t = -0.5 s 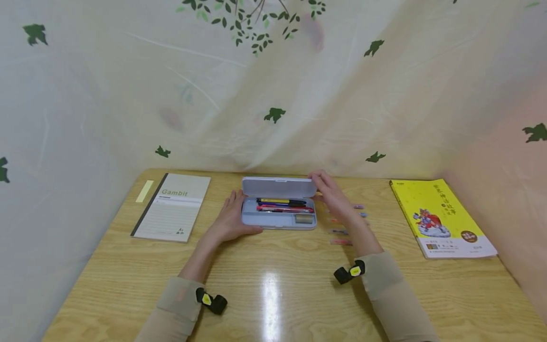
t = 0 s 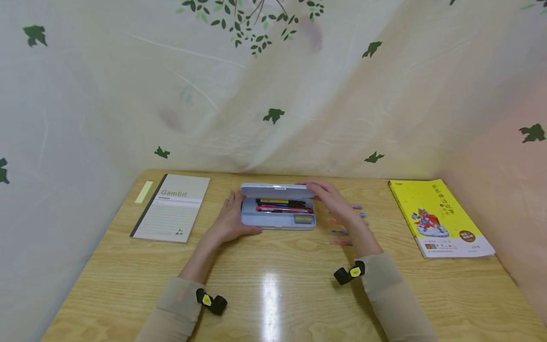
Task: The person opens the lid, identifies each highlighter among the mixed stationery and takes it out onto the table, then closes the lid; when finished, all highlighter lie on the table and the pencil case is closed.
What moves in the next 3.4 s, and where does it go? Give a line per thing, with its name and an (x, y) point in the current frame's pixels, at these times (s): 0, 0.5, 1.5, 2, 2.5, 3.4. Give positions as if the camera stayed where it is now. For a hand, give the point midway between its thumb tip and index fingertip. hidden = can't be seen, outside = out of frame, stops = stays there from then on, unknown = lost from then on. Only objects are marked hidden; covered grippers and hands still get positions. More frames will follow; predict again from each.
left hand: (254, 209) (251, 209) (252, 210) (255, 210) (266, 213) (267, 213)
right hand: (303, 184) (298, 197) (295, 214) (293, 218) stops

